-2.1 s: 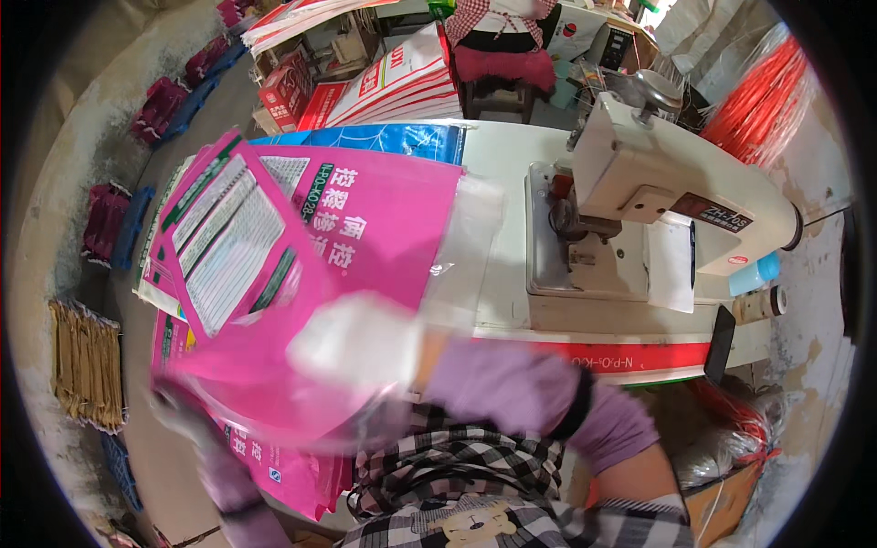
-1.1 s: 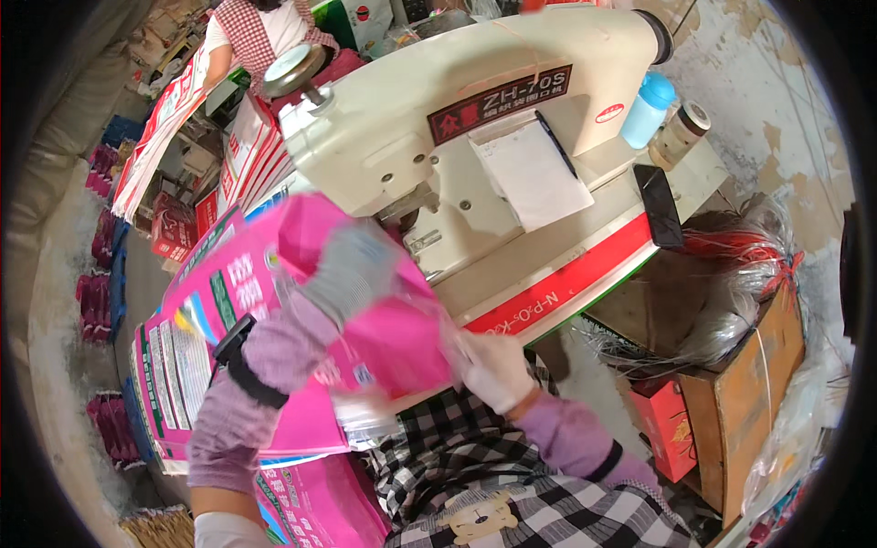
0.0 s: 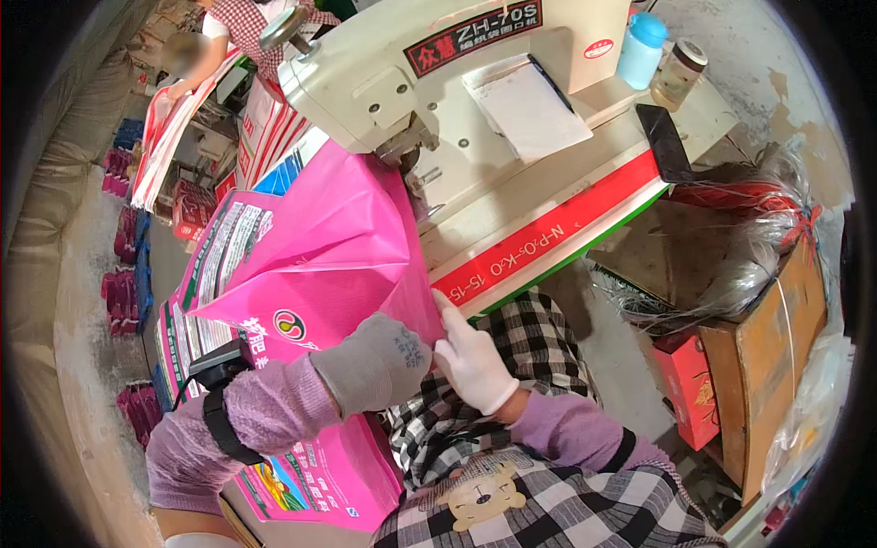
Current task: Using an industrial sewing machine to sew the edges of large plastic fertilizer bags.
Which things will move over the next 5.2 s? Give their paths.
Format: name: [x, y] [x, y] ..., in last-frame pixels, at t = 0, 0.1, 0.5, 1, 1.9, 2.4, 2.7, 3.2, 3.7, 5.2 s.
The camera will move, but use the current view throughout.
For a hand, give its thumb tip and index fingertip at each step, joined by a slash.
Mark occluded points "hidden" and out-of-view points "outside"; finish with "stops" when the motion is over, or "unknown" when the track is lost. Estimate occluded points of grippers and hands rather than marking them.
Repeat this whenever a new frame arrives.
pink fertilizer bag with clear liner: [312, 260] [317, 259] [336, 207] [293, 204] [269, 227] [283, 282] [259, 225] [226, 364] [237, 370] [274, 475]
left hand: [415, 362]/[406, 359] [416, 374]/[404, 369] [295, 316]/[282, 314] [375, 321]/[358, 302] [170, 280]/[165, 264] [259, 394]/[257, 373] [251, 337]/[249, 310] [283, 425]/[264, 442] [252, 427]/[271, 427] [332, 465]/[306, 465]
right hand: [434, 336]/[437, 287] [430, 325]/[434, 275] [427, 291]/[420, 243] [417, 237]/[422, 197] [423, 308]/[408, 285] [436, 318]/[433, 313] [347, 262]/[350, 261] [262, 282]/[255, 250] [313, 453]/[334, 430] [378, 415]/[377, 413]

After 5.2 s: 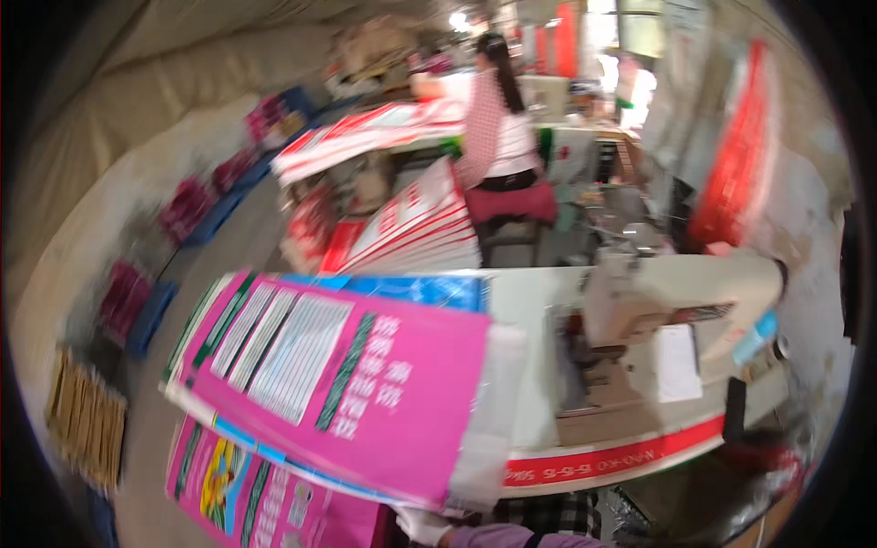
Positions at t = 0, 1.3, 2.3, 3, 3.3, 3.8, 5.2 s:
pink fertilizer bag with clear liner: [336, 370] [359, 373] [349, 364] [348, 403] [323, 414] [463, 407] [485, 345]
left hand: [341, 534]/[314, 518] [457, 452]/[459, 452] [422, 469]/[410, 467] [344, 523]/[339, 514] [262, 513]/[243, 497] [551, 333]/[552, 332] [581, 465]/[592, 453]
right hand: [395, 514]/[393, 511] [474, 466]/[488, 448] [443, 455]/[436, 459] [494, 409]/[496, 401] [416, 455]/[410, 446] [589, 479]/[590, 466] [559, 439]/[553, 425]

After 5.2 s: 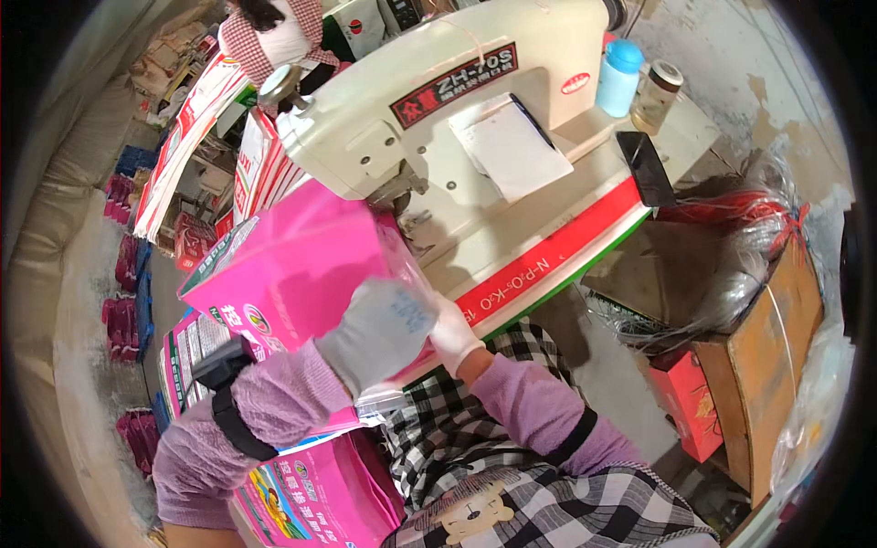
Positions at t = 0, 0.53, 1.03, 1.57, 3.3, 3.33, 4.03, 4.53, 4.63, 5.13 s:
pink fertilizer bag with clear liner: [302, 267] [319, 274] [308, 291] [288, 299] [281, 315] [276, 320] [274, 279] [234, 364] [237, 376] [285, 529]
left hand: [424, 327]/[434, 307] [409, 396]/[412, 378] [419, 363]/[413, 359] [373, 396]/[384, 383] [163, 403]/[152, 387] [172, 412]/[162, 397] [247, 380]/[245, 364] [296, 436]/[303, 430] [316, 444]/[330, 439] outside
right hand: [408, 306]/[404, 294] [420, 341]/[420, 297] [404, 270]/[404, 264] [424, 346]/[412, 312] [380, 377]/[399, 365] [379, 387]/[396, 372] [374, 336]/[384, 333] [284, 265]/[284, 237] [304, 284]/[299, 266] [332, 454]/[320, 455]

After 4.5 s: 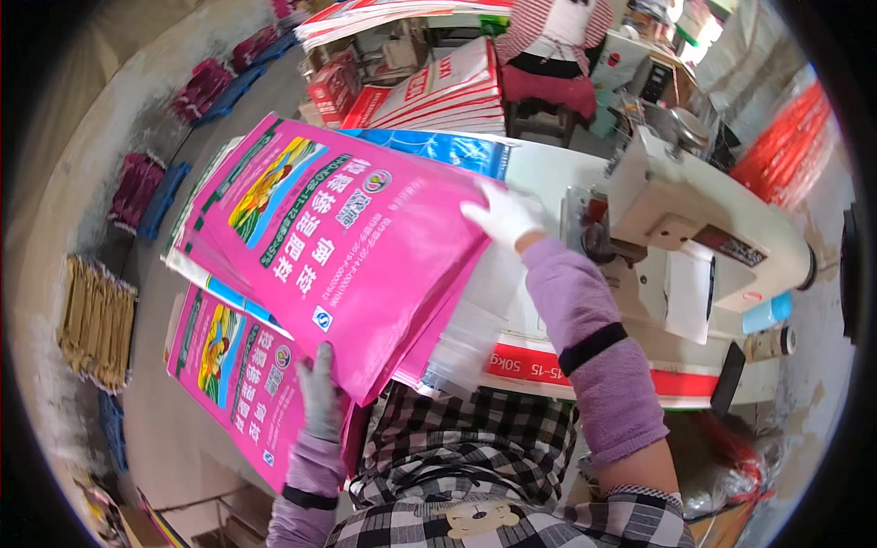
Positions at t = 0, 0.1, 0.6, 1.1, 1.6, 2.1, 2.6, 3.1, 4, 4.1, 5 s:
pink fertilizer bag with clear liner: [329, 233] [315, 243] [217, 402] [234, 365] stops
pink fertilizer bag with clear liner: [428, 342] [428, 342] [428, 342] [428, 342] [428, 342] [428, 342] [428, 342] [339, 207] [348, 200] [347, 202] [342, 241]
left hand: [322, 342]/[326, 338] [335, 365]/[346, 368] [254, 503]/[261, 504] [144, 328]/[142, 317] [314, 316]/[286, 275] [444, 335]/[427, 307] [434, 343]/[429, 329] [471, 300]/[470, 296] [407, 271]/[415, 269] [412, 275]/[422, 279] [364, 370]/[355, 358]
right hand: [472, 205]/[487, 181] [461, 230]/[466, 211] [330, 378]/[314, 368] [660, 442]/[691, 457] unknown

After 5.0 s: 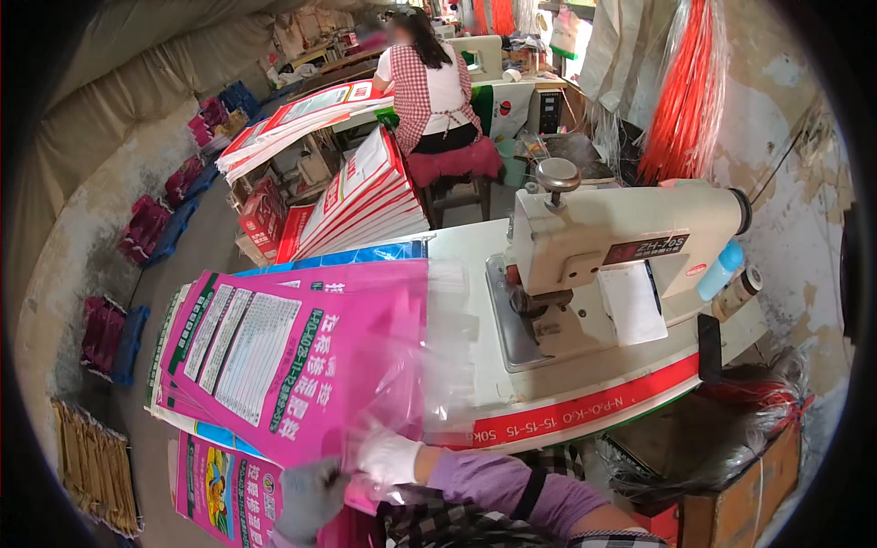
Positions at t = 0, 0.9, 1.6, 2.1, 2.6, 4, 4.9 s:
pink fertilizer bag with clear liner: [299, 370] [277, 403] [433, 360] [402, 296] [396, 345] [387, 320] [408, 363]
left hand: [353, 474]/[342, 466] [314, 527]/[300, 510] [495, 308]/[491, 307] [480, 389]/[474, 380] [482, 450]/[491, 446] [511, 440]/[506, 427] [520, 493]/[518, 491]
right hand: [376, 462]/[377, 451] [381, 385]/[365, 371] [553, 447]/[550, 429] [519, 390]/[518, 366] [499, 406]/[482, 395] [491, 368]/[507, 334] [483, 364]/[499, 332]

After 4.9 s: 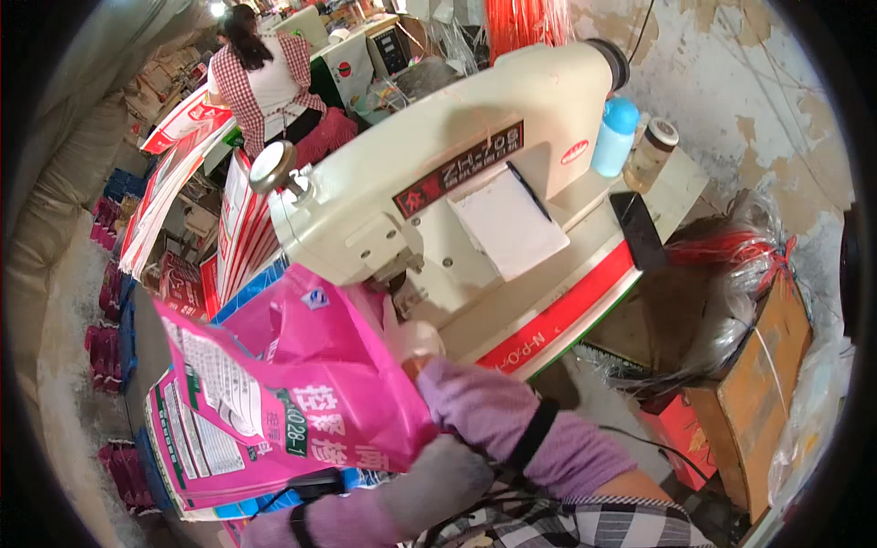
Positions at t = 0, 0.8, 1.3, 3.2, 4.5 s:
pink fertilizer bag with clear liner: [302, 390] [235, 417] [234, 421] [204, 510] outside
pink fertilizer bag with clear liner: [212, 452] [212, 452] [212, 452] [212, 452] [172, 451]
left hand: [426, 490]/[427, 486] [226, 485]/[208, 457] [364, 345]/[355, 322] outside [331, 434]/[324, 427]
right hand: [364, 357]/[366, 318] [389, 454]/[389, 444] [390, 469]/[405, 464] [279, 459]/[267, 462] [349, 462]/[344, 462]

